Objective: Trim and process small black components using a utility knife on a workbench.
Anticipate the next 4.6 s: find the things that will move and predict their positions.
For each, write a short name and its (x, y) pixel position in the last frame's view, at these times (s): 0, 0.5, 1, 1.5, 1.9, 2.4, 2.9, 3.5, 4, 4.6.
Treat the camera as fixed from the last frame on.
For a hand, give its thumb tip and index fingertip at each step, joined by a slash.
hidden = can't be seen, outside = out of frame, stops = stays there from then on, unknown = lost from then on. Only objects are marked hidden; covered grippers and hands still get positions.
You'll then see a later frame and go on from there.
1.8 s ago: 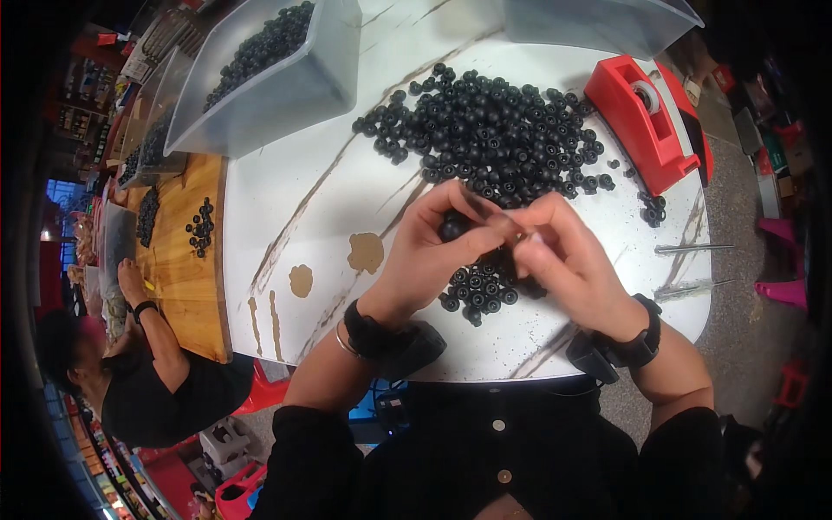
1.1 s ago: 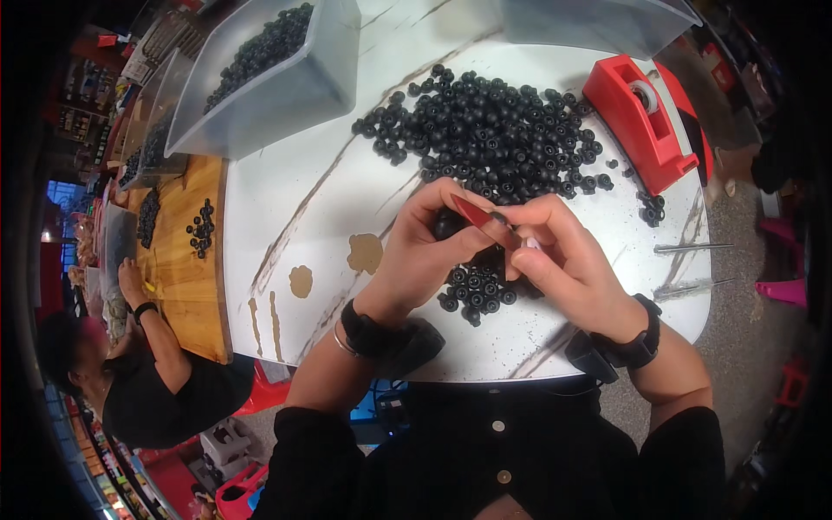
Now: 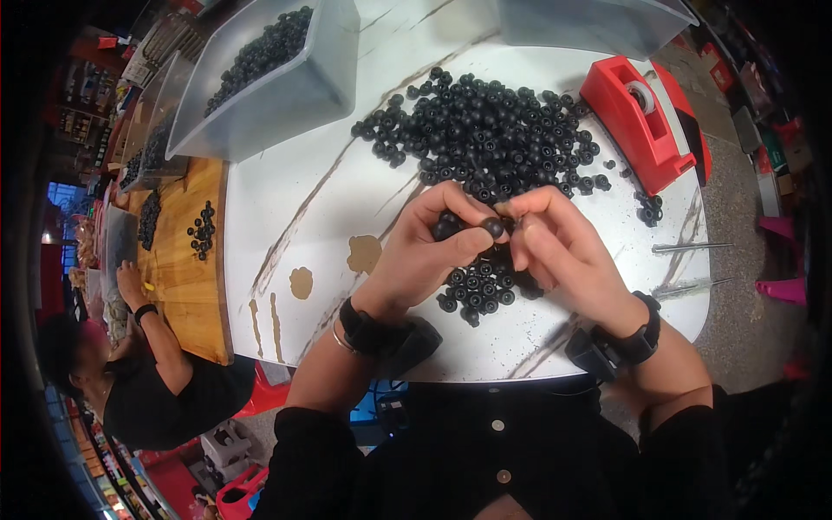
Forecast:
small utility knife: (515, 226) (525, 218) (534, 195) (552, 190) (556, 193) (551, 187) (548, 199) (510, 219) (510, 223) (531, 209)
small black plastic wheel: (493, 227) (502, 260) (241, 16) hidden hidden hidden hidden hidden hidden hidden
small black plastic wheel: hidden hidden hidden hidden (438, 251) (510, 232) (515, 241) (501, 212) (502, 218) (514, 243)
left hand: (488, 233)/(477, 223) (502, 271)/(491, 255) (224, 21)/(237, 12) (415, 293)/(425, 247) (437, 271)/(447, 243) (516, 252)/(516, 218) (511, 260)/(513, 234) (496, 219)/(482, 209) (495, 227)/(488, 216) (505, 255)/(504, 236)
right hand: (527, 236)/(510, 218) (507, 260)/(504, 225) (526, 224)/(505, 215) (534, 207)/(516, 205) (538, 207)/(521, 207) (526, 226)/(526, 223) (519, 244)/(528, 241) (524, 237)/(512, 211) (526, 241)/(517, 222) (524, 237)/(514, 224)

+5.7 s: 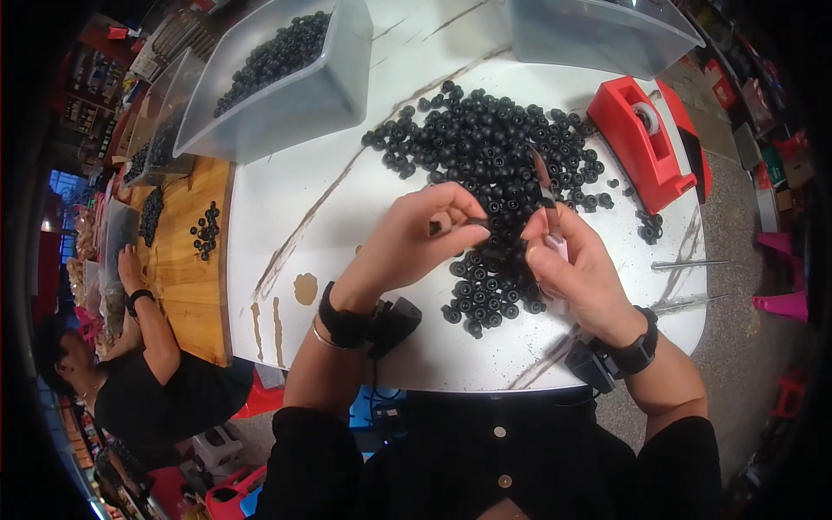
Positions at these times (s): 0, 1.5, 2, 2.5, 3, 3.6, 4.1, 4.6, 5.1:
small utility knife: (550, 211) (520, 235) (517, 233) (523, 216) (546, 217) stops
small black plastic wheel: (477, 225) (507, 231) (511, 224) (511, 233) (478, 198) hidden hidden hidden hidden
small black plastic wheel: hidden hidden hidden hidden hidden (448, 201) (510, 243) stops
left hand: (476, 237)/(474, 221) (502, 240)/(503, 224) (506, 230)/(495, 227) (500, 244)/(499, 232) (463, 200)/(475, 190) (444, 215)/(439, 200) (498, 241)/(492, 233) (508, 252)/(511, 231) (510, 248)/(507, 231)
right hand: (526, 250)/(528, 239) (538, 241)/(522, 233) (528, 256)/(521, 232) (537, 238)/(523, 231) (532, 241)/(524, 228) unknown

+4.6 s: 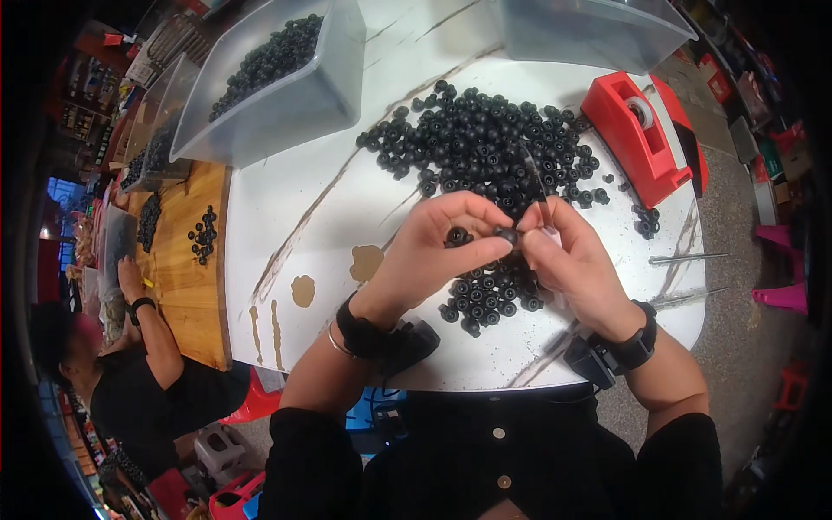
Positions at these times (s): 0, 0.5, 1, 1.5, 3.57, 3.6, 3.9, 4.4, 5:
small utility knife: (543, 205) (541, 208) (513, 226) (508, 234) (546, 200) (547, 201) (551, 203) (551, 201) (546, 207)
small black plastic wheel: (507, 237) (505, 236) (501, 215) (502, 219) hidden hidden hidden hidden hidden
small black plastic wheel: hidden hidden hidden hidden hidden hidden hidden (471, 279) (512, 247)
left hand: (503, 250)/(506, 229) (505, 246)/(502, 229) (497, 225)/(484, 213) (494, 232)/(485, 222) (424, 232)/(430, 204) (427, 257)/(434, 222) (448, 325)/(449, 287) (471, 293)/(466, 273) (497, 246)/(505, 231)
right hand: (523, 241)/(525, 237) (526, 243)/(518, 236) (525, 248)/(511, 219) (524, 253)/(510, 222) (534, 232)/(519, 227) (533, 232)/(518, 227) (537, 230)/(521, 225) (537, 224)/(519, 222) (530, 238)/(525, 238)

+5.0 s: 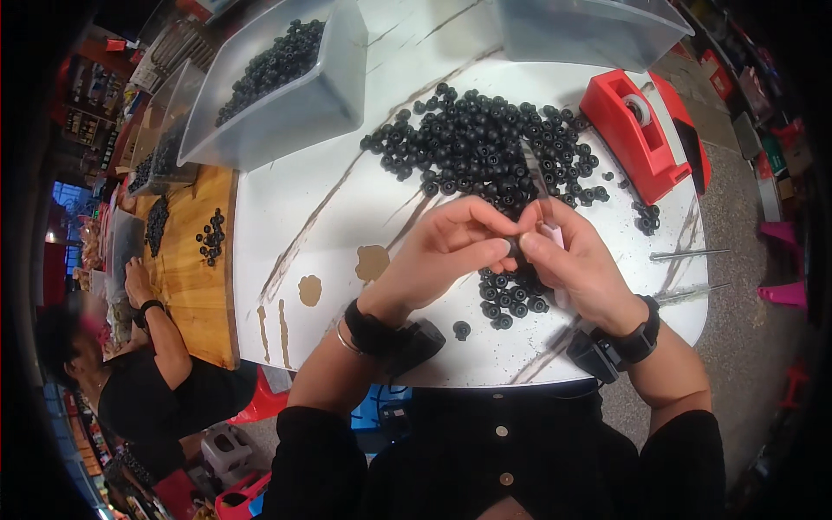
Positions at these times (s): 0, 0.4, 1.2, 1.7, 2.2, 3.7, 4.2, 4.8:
small utility knife: (545, 205) (543, 209) (506, 233) (508, 238) (516, 229) hidden (520, 223) (501, 240)
small black plastic wheel: (512, 244) (508, 246) (499, 227) (501, 233) (506, 244) hidden hidden hidden
small black plastic wheel: hidden hidden hidden hidden hidden (458, 238) (484, 227) (495, 228)
left hand: (498, 244)/(506, 229) (505, 257)/(510, 231) (490, 237)/(482, 221) (490, 245)/(486, 228) (492, 253)/(488, 239) (459, 253)/(458, 235) (478, 238)/(491, 213) (487, 242)/(482, 226)
right hand: (530, 235)/(525, 236) (519, 248)/(522, 249) (521, 250)/(510, 229) (523, 255)/(514, 239) (529, 237)/(508, 230) unknown

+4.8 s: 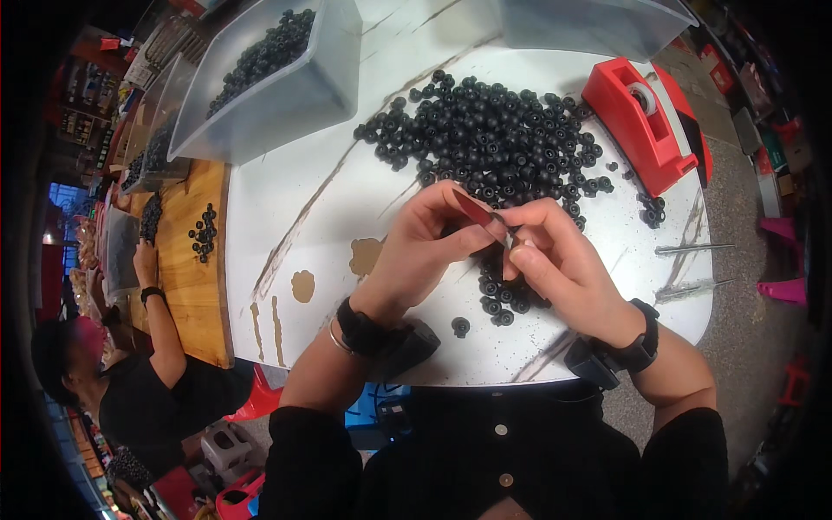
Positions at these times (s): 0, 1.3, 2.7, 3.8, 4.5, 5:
small utility knife: (502, 233) (537, 209) (537, 209) (498, 234) (501, 236) (511, 228)
small black plastic wheel: (495, 220) (491, 237) (499, 255) (494, 218) (495, 221) (492, 229)
left hand: (487, 234)/(482, 217) (490, 256)/(490, 234) (502, 278)/(502, 252) (483, 226)/(477, 221) stops
right hand: (518, 252)/(507, 229) (523, 241)/(512, 228) (521, 239)/(526, 250) (517, 256)/(501, 216) (516, 255)/(501, 221) (530, 237)/(507, 219)

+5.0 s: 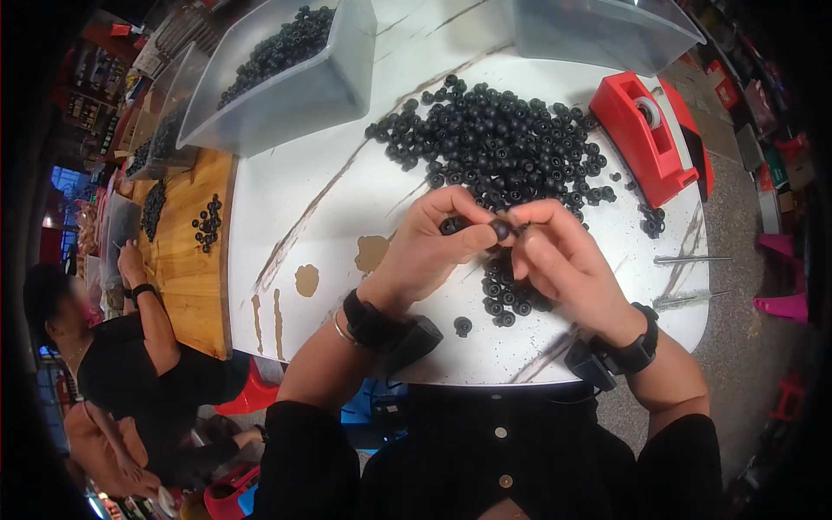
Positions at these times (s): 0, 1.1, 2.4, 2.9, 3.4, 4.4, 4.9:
small utility knife: (517, 230) (560, 197) (548, 199) (537, 199) (541, 122) (479, 152) (481, 151)
small black plastic wheel: (499, 230) outside hidden hidden hidden hidden hidden
small black plastic wheel: (463, 326) (463, 326) (463, 326) (468, 265) (472, 177) (468, 139) (471, 156)
left hand: (492, 233)/(486, 224) (263, 0)/outside outside (464, 343)/(472, 321) (465, 190)/(469, 169) (459, 150)/(455, 136) (460, 156)/(458, 140)
right hand: (535, 239)/(514, 221) (543, 225)/(537, 216) (531, 228)/(524, 220) (526, 234)/(515, 230) (533, 152)/(515, 160) (495, 165)/(481, 144) (494, 166)/(482, 152)

